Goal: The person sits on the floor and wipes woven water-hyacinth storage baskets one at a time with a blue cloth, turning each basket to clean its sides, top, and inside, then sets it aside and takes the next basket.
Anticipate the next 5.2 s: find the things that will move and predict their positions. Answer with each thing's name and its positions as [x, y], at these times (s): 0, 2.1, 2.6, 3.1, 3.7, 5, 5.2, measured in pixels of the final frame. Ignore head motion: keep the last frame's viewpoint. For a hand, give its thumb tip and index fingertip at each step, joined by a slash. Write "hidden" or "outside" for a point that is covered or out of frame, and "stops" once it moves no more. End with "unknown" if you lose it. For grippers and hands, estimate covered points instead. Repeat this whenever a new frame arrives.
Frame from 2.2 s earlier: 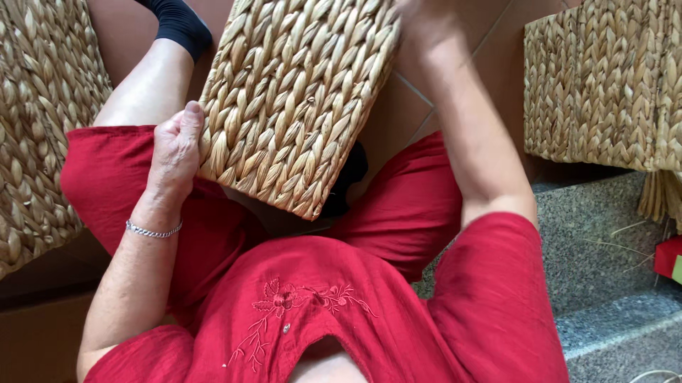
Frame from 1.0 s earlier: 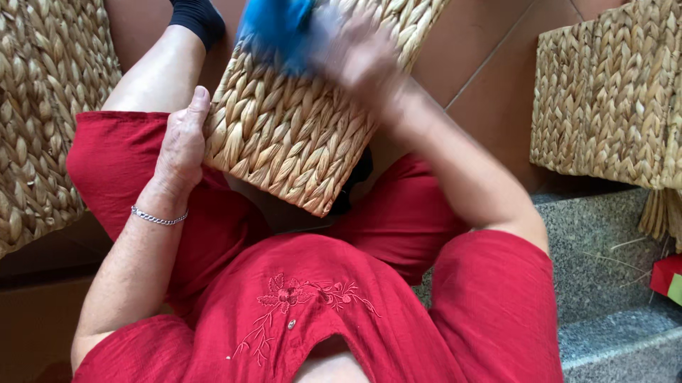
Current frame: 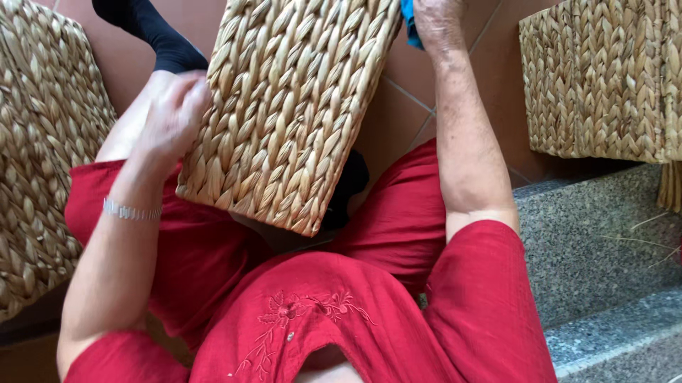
small woven water-hyacinth basket: [293, 101] [333, 34] [348, 39] [356, 25] [364, 11] outside [364, 6]
blue cloth: hidden hidden outside [249, 95] [237, 128] [285, 70] [278, 15]
left hand: [205, 91]/[207, 78] [225, 48]/[242, 55] [238, 53]/[247, 73] [189, 36]/[207, 71] [219, 23]/[237, 23] [229, 0]/[250, 16] [227, 18]/[249, 13]

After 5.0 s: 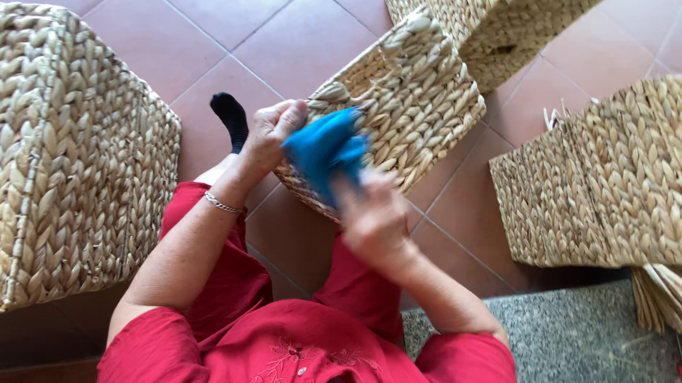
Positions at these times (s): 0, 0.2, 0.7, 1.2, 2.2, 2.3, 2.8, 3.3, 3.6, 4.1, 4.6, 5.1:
small woven water-hyacinth basket: [386, 115] [381, 124] [387, 121] [372, 134] [384, 132] [374, 141] [375, 133] [369, 137] [373, 128] [369, 127] [371, 125] [375, 120]
blue cloth: [325, 152] [331, 119] [339, 158] [467, 73] [328, 169] [394, 109] [293, 190] [443, 76] [310, 191] [411, 104] [455, 45] [367, 133]
left hand: [301, 109]/[308, 121] [297, 117]/[308, 119] [297, 113]/[307, 125] [295, 114]/[305, 126] [286, 115]/[297, 128] [287, 116]/[298, 129] [269, 101]/[284, 130] [285, 108]/[290, 129] [277, 107]/[286, 130] [285, 103]/[297, 120] [294, 107]/[304, 121] [294, 103]/[308, 116]
right hand: [362, 203]/[356, 175] [372, 152]/[363, 132] [371, 202]/[367, 171] [442, 113]/[462, 89] [368, 206]/[358, 182] [410, 155]/[410, 130] [329, 221]/[316, 196] [435, 90]/[454, 65] [349, 223]/[335, 200] [408, 156]/[412, 132] [441, 72]/[455, 38] [399, 173]/[389, 147]

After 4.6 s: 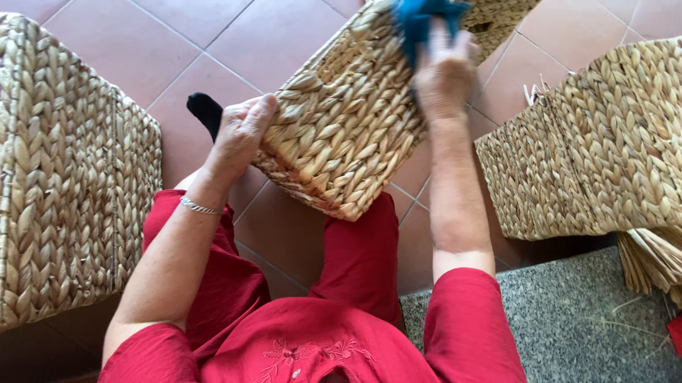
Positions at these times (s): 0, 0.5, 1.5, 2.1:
small woven water-hyacinth basket: [350, 112] [354, 106] [315, 142] [269, 166]
blue cloth: [428, 23] [346, 121] [443, 50] [409, 83]
left hand: [270, 99]/[282, 114] [269, 95]/[285, 107] [211, 184]/[225, 195] [263, 10]/[264, 51]
right hand: [416, 53]/[428, 16] [382, 158]/[369, 133] [442, 64]/[444, 50] [421, 98]/[416, 85]

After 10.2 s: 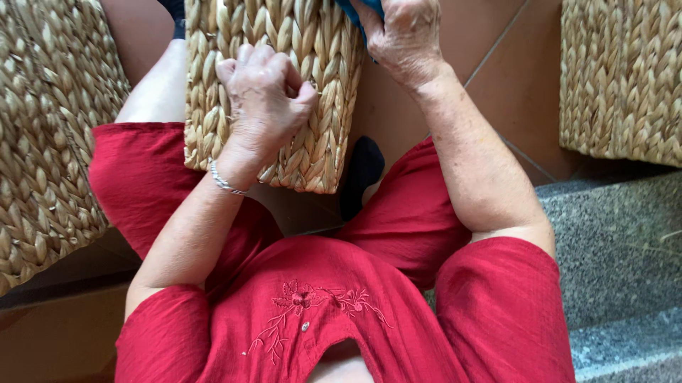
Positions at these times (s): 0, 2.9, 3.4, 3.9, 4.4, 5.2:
small woven water-hyacinth basket: [275, 69] [295, 40] [296, 30] [289, 48] [280, 47] [281, 50]
blue cloth: [358, 13] [237, 111] [225, 136] outside outside outside
left hand: [307, 83]/[293, 91] [197, 33]/[231, 45] [201, 34]/[230, 48] [208, 39]/[231, 49] [209, 47]/[221, 55] [212, 42]/[208, 30]
right hand: [353, 4]/outside [290, 111]/[283, 108] [279, 142]/[267, 140] outside outside outside

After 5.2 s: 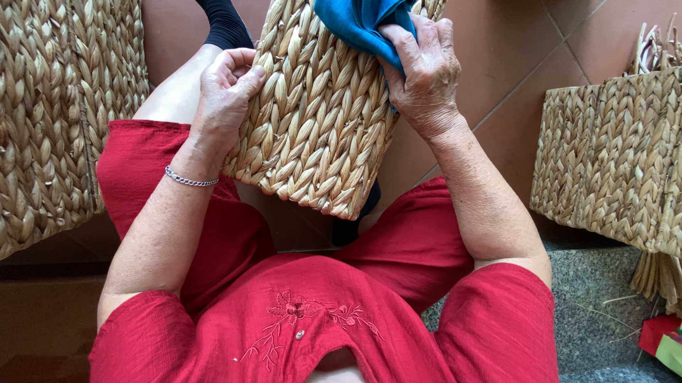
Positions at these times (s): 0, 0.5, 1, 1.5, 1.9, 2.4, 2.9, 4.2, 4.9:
small woven water-hyacinth basket: [325, 90] [326, 85] [342, 70] [348, 65] [351, 55] [358, 31] [345, 43] [327, 90] [328, 76]
blue cloth: [362, 21] [362, 17] [276, 124] [315, 64] [309, 45] [265, 146] [298, 55] outside outside
left hand: [262, 68]/[259, 56] [260, 58]/[260, 58] [264, 62]/[266, 61] [269, 57]/[272, 53] [271, 52]/[280, 50] [269, 39]/[285, 46] [256, 37]/[275, 45] [244, 100]/[259, 97] outside
right hand: [382, 53]/[385, 25] [378, 51]/[382, 25] [324, 146]/[308, 137] [360, 103]/[342, 88] [357, 70]/[346, 58] [317, 142]/[303, 140] [342, 95]/[328, 88] [404, 28]/[403, 21] outside

